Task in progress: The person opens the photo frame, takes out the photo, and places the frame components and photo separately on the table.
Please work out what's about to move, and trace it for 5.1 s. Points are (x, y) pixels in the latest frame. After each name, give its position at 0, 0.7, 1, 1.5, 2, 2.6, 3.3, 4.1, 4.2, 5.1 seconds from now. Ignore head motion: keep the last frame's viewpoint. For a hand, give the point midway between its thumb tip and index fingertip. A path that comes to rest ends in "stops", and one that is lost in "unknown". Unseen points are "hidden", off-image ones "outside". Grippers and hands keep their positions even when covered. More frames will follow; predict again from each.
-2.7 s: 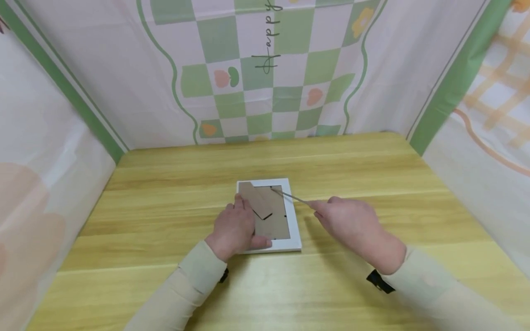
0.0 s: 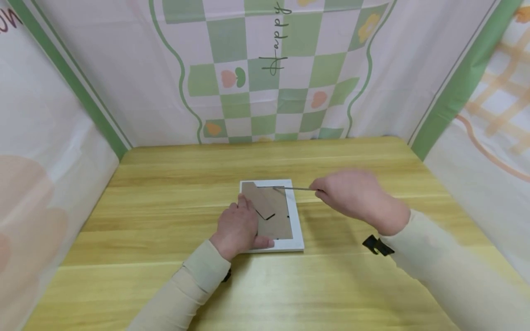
black-handled screwdriver: (311, 189) (311, 203) (309, 204) (308, 205) (307, 205) (309, 198) (310, 188) (310, 181) (310, 180) (309, 175)
right hand: (326, 192) (327, 208) (328, 206) (330, 208) (327, 205) (330, 208) (325, 196) (321, 186) (321, 185) (321, 180)

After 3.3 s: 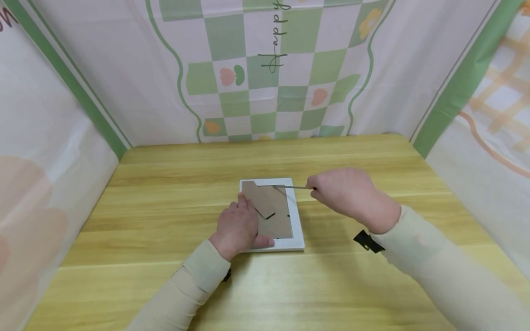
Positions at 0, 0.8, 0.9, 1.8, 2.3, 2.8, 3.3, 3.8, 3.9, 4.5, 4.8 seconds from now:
black-handled screwdriver: (310, 188) (310, 180) (310, 179) (310, 174) (310, 171) (310, 170) (310, 167) (311, 165) (310, 165) (312, 170) (315, 175)
right hand: (326, 196) (321, 185) (322, 185) (321, 179) (321, 175) (323, 171) (323, 168) (323, 164) (323, 164) (327, 171) (329, 177)

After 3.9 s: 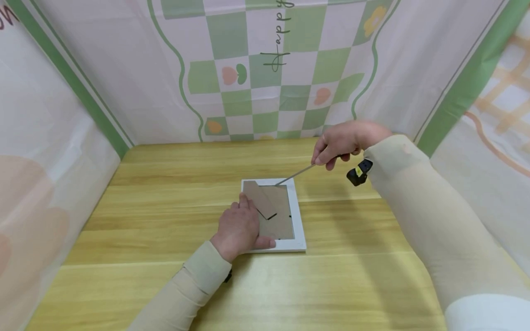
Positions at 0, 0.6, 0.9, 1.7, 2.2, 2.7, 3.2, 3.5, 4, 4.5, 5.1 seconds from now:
black-handled screwdriver: (313, 165) (315, 171) (317, 176) (316, 176) (311, 171) (309, 165) (310, 163) (313, 167) (315, 169) (317, 175) (317, 176)
left hand: (272, 222) (272, 222) (272, 222) (272, 222) (272, 222) (272, 222) (272, 222) (272, 222) (273, 223) (269, 226) (262, 209)
right hand: (326, 164) (329, 172) (331, 178) (329, 180) (324, 173) (322, 164) (324, 163) (325, 167) (328, 173) (330, 181) (331, 183)

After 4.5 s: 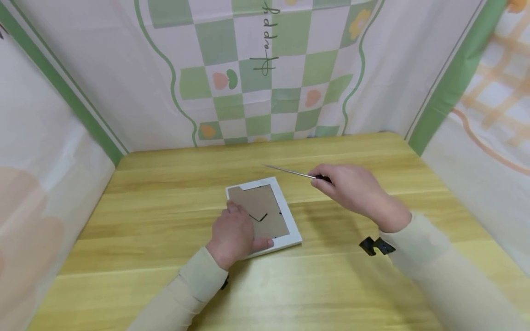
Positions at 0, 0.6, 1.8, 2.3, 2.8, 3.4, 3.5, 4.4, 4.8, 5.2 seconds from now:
white photo frame: (263, 216) (264, 217) (266, 226) (267, 226) (268, 228) (268, 229) (268, 229) (270, 223) stops
black-handled screwdriver: (309, 176) (309, 177) (312, 180) (312, 182) (311, 183) (316, 188) (315, 189) (313, 197) (311, 211) (312, 217)
left hand: (264, 228) (256, 211) (249, 239) (262, 224) (264, 237) (274, 239) (275, 242) (279, 236) (266, 222) (257, 224)
right hand: (322, 181) (322, 183) (324, 186) (325, 188) (325, 190) (329, 193) (329, 195) (327, 201) (327, 214) (328, 222)

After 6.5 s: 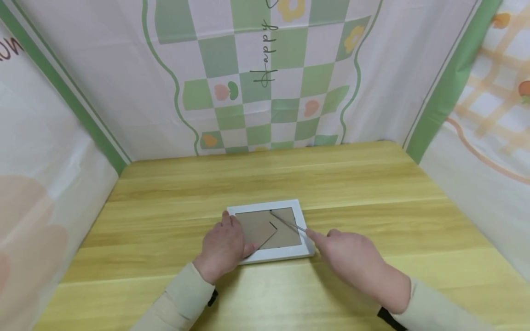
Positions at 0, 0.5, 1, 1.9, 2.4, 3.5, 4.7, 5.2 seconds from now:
black-handled screwdriver: (306, 232) (309, 217) (308, 206) (308, 226) (308, 225) (304, 196) (307, 220) (306, 221)
right hand: (327, 236) (324, 219) (322, 209) (330, 229) (330, 226) (318, 197) (327, 221) (329, 224)

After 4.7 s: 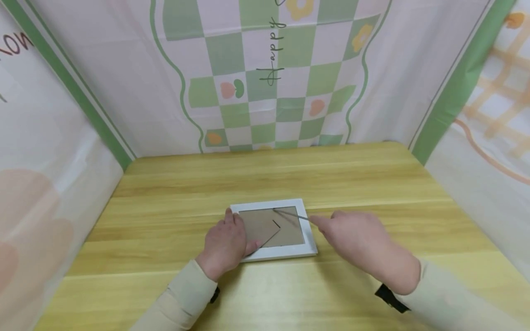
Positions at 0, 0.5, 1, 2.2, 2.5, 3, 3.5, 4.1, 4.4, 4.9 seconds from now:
white photo frame: (272, 229) (272, 227) (272, 215) (272, 208) stops
black-handled screwdriver: (311, 220) (311, 220) (309, 211) (307, 190) (306, 182) (304, 171) (308, 175) (310, 188) (309, 186) (302, 170)
left hand: (258, 230) (260, 229) (261, 222) (262, 211) stops
right hand: (331, 221) (334, 224) (332, 213) (321, 192) (317, 184) (317, 170) (320, 175) (324, 193) (323, 188) (322, 170)

